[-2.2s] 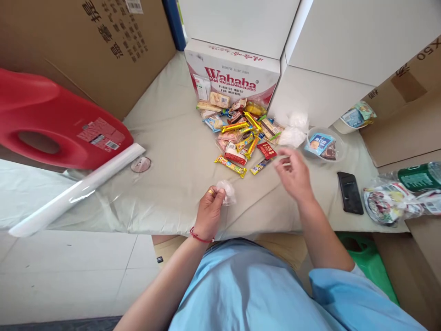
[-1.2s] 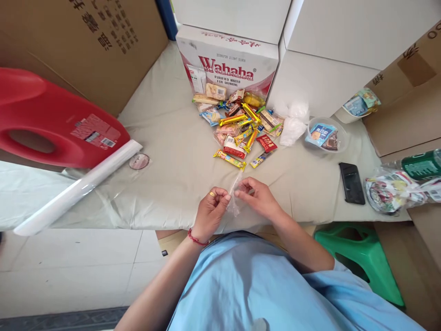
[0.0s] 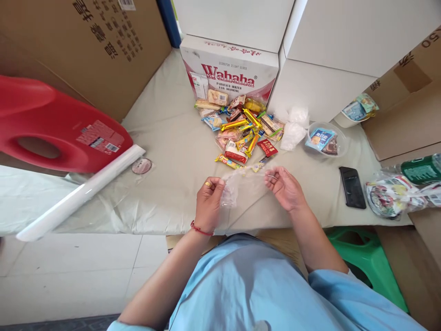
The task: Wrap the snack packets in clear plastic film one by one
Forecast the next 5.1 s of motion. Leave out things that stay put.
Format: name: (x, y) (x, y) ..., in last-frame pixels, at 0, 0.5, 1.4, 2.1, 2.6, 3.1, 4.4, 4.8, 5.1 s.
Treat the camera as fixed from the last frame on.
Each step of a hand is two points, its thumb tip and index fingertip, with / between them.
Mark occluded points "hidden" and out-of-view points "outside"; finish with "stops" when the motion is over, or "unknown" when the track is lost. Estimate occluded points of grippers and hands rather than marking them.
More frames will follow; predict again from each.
clear plastic film sheet: (241, 186) (234, 193) (244, 193) (257, 200) (245, 197) (238, 191) (234, 203) (244, 201) (253, 198)
left hand: (225, 180)/(222, 185) (211, 176)/(205, 183) (208, 192)/(216, 206) (242, 185)/(252, 196) (222, 180)/(216, 187) (202, 176)/(198, 183) (206, 222)/(195, 228) (233, 211)/(233, 212) (234, 206)/(237, 193)
right hand: (277, 170)/(273, 175) (256, 183)/(260, 185) (262, 182)/(265, 186) unknown

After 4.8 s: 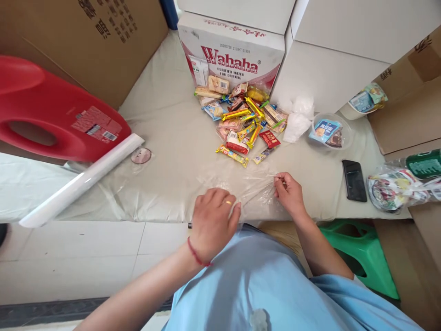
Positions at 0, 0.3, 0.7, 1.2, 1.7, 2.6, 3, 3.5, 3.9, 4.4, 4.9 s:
clear plastic film sheet: (245, 193) (254, 190) (256, 193) (256, 193) (256, 193) (245, 196) (245, 191) (250, 185) stops
light blue snack packet: (214, 110) (214, 110) (214, 110) (208, 93) (256, 181) (254, 186) (254, 186) (254, 186) (254, 185) (250, 187) (250, 185)
left hand: (235, 202)/(234, 203) (235, 198)/(238, 185) (228, 195)/(232, 181) (225, 193)/(230, 181) (227, 194)/(231, 180) (217, 226)/(224, 206) (213, 197)/(215, 198) (214, 195)/(224, 188) (247, 196)/(255, 187) (197, 165)/(208, 166) (235, 192)/(232, 196)
right hand: (274, 179)/(274, 179) (286, 178)/(285, 178) (272, 129)/(272, 131) (216, 99)/(215, 91) (260, 172)/(256, 171) (269, 217)/(264, 195) (279, 197)/(274, 201) (262, 162)/(262, 150) (253, 175)/(251, 176) (256, 201)/(244, 197) (255, 199)/(242, 199)

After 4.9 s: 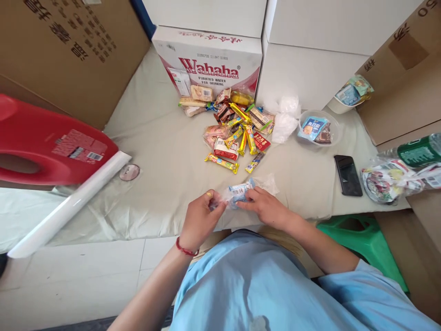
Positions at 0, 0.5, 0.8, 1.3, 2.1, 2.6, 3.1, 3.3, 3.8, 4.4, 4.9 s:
clear plastic film sheet: (240, 192) (249, 189) (237, 187) (241, 181) (282, 148) (312, 125) stops
light blue snack packet: (240, 192) (243, 188) (238, 187) (242, 180) (284, 147) (312, 125) stops
clear plastic film sheet: hidden (283, 129) (283, 129) (283, 129) (282, 127) (274, 165) (237, 193) (239, 195) (242, 199) (243, 204) (243, 192)
left hand: (226, 201)/(224, 205) (245, 201)/(250, 191) (244, 204)/(249, 200) (201, 204)/(206, 201) (203, 206)/(207, 201) (214, 207)/(217, 201) (231, 192)/(233, 194) (233, 195)/(233, 196) (230, 196)/(230, 199) (222, 201)/(223, 196) (216, 199)/(221, 193)
right hand: (248, 206)/(235, 206) (270, 185)/(270, 180) (245, 182)/(243, 185) (252, 184)/(245, 177) (295, 120)/(292, 116) (273, 169)/(277, 169) (255, 195)/(258, 197) (248, 199)/(251, 188) (250, 202)/(248, 194) (259, 184)/(260, 189) (269, 178)/(270, 183)

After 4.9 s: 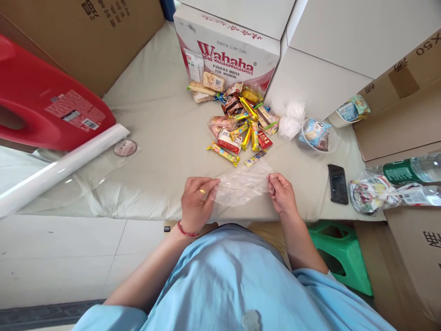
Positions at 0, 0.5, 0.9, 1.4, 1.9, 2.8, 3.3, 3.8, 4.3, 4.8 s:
clear plastic film sheet: (243, 185) (240, 183) (238, 183) (232, 179) (235, 185) (243, 191) (234, 191) (222, 191) (236, 187) (235, 189)
left hand: (215, 187)/(221, 182) (210, 187)/(205, 189) (218, 187)/(216, 198) (211, 182)/(204, 172) (205, 183)/(207, 178) (225, 187)/(217, 185) (215, 203)/(217, 189) (196, 178)/(203, 190) (210, 186)/(218, 177) (198, 188)/(200, 180)
right hand: (269, 175)/(269, 180) (284, 171)/(286, 168) (229, 206)/(234, 200) (231, 189)/(233, 190) (253, 191)/(257, 192) (261, 214)/(264, 200) (243, 177)/(240, 178) (238, 178)/(241, 183) (257, 183)/(259, 189) (266, 163)/(263, 165)

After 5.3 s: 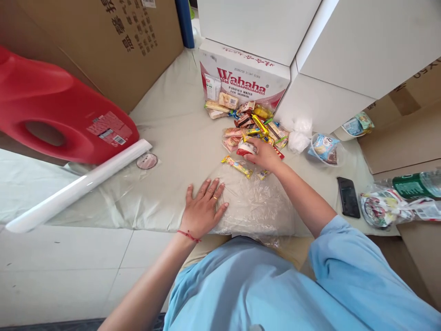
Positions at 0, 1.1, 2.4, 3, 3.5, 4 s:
clear plastic film sheet: (252, 206) (251, 211) (260, 193) (257, 188) (264, 186) (253, 189)
red and white snack packet: (246, 149) (253, 195) (253, 195) (253, 195) (244, 192) (245, 192)
left hand: (226, 203)/(226, 184) (217, 223)/(224, 218) (237, 179)/(230, 183) (230, 171)/(223, 177) (241, 162)/(235, 165) (240, 174)/(233, 174)
right hand: (246, 155)/(247, 140) (276, 228)/(267, 227) (246, 161)/(251, 171) (255, 151)/(252, 145) (244, 197)/(239, 193) (245, 197)/(239, 191)

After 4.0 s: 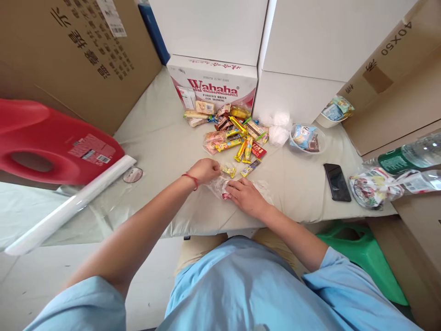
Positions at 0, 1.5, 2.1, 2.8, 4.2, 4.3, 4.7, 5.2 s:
clear plastic film sheet: (238, 188) (224, 188) (225, 190) (242, 192) (310, 136) (308, 136) (313, 132) (313, 132)
red and white snack packet: (228, 191) (227, 188) (229, 190) (236, 190) (310, 136) (308, 136) (313, 132) (313, 132)
left hand: (222, 175)/(215, 176) (227, 199)/(232, 198) (220, 191)/(217, 191) (237, 207)/(244, 199) (192, 207)/(195, 201) stops
right hand: (229, 196)/(223, 191) (232, 192)/(223, 188) (237, 201)/(224, 198) (256, 193)/(255, 193) (318, 135)/(315, 134) (314, 136)/(311, 136) (327, 118)/(323, 113) (276, 129)/(274, 131)

